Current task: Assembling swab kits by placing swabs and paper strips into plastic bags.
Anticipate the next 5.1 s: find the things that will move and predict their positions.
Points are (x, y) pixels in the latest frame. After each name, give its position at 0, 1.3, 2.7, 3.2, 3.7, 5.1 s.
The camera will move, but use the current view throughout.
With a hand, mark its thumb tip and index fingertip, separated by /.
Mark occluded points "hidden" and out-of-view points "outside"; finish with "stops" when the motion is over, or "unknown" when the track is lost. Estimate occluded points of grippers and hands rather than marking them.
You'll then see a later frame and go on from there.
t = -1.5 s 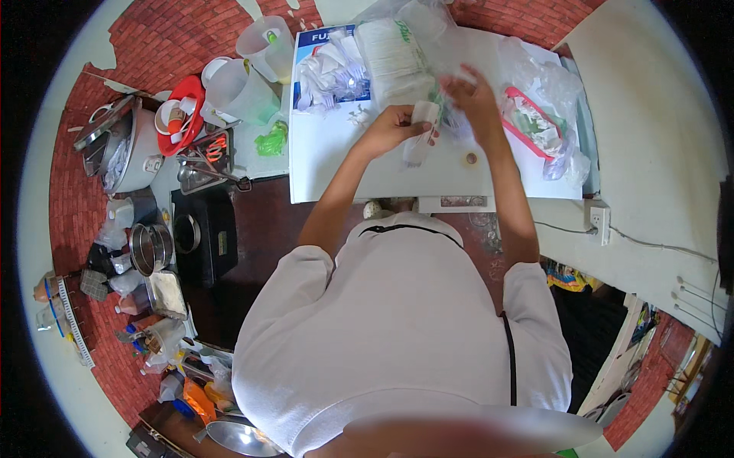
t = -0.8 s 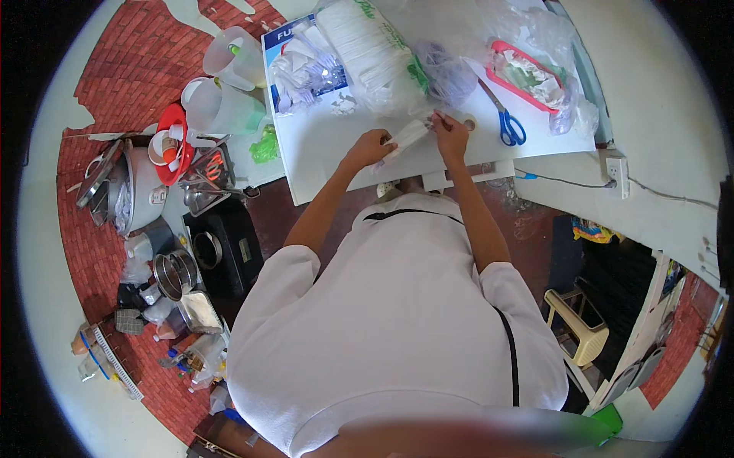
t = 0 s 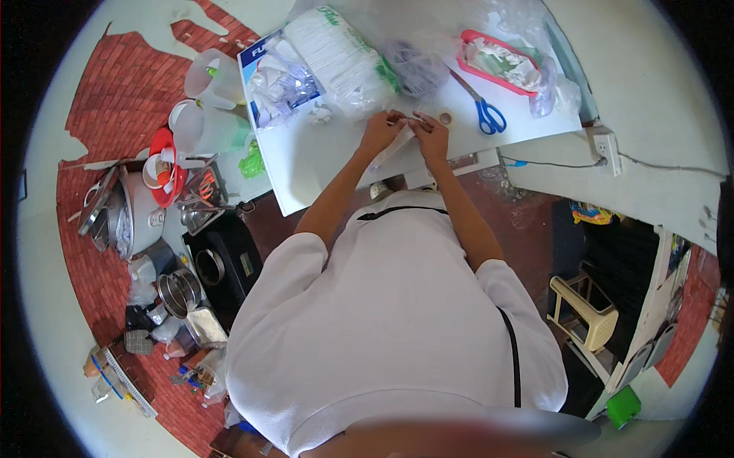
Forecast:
small clear plastic bag with white paper and utensil: (393, 144) (410, 145) (387, 141) (385, 141) (381, 136) (391, 142)
left hand: (407, 121)/(404, 117) (404, 151)/(409, 141) (379, 194)/(378, 194) (381, 188)/(382, 188) (377, 185)/(378, 188) (386, 142)/(386, 141)
right hand: (411, 121)/(413, 115) (422, 139)/(416, 128) (420, 153)/(403, 142) (420, 150)/(402, 141) (410, 149)/(395, 136) (404, 150)/(400, 144)

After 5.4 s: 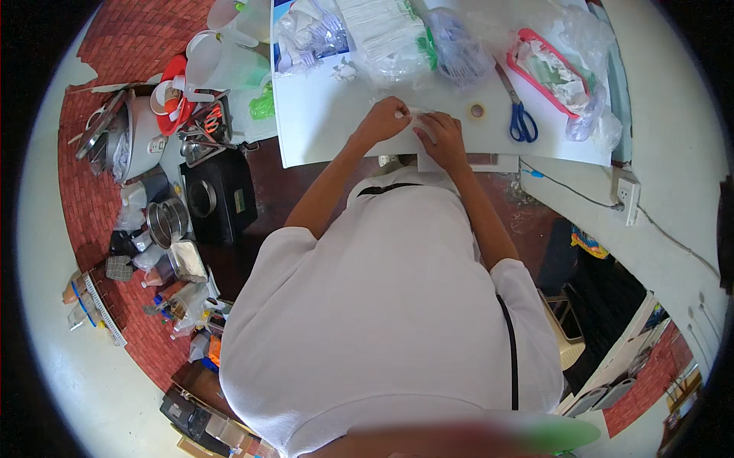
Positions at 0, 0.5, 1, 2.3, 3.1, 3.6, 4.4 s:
left hand: (410, 117)/(406, 111) (405, 110)/(401, 107) (400, 111)/(397, 107) (398, 108)/(393, 106) (408, 110)/(397, 96) (400, 102)/(395, 100) (387, 101)/(379, 82)
right hand: (417, 130)/(422, 121) (413, 122)/(424, 113) (407, 119)/(419, 112) (414, 115)/(420, 117) (419, 122)/(423, 112) stops

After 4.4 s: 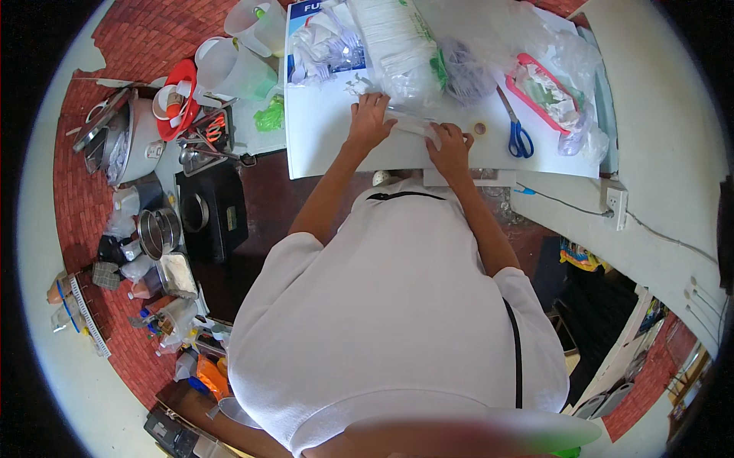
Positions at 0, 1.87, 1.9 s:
small clear plastic bag with white paper and utensil: (409, 124) (322, 36) (325, 32)
left hand: (394, 119)/(387, 100) (325, 50)/(331, 47) (325, 46)/(331, 43)
right hand: (428, 141)/(431, 125) (396, 127)/(392, 116) (398, 127)/(396, 116)

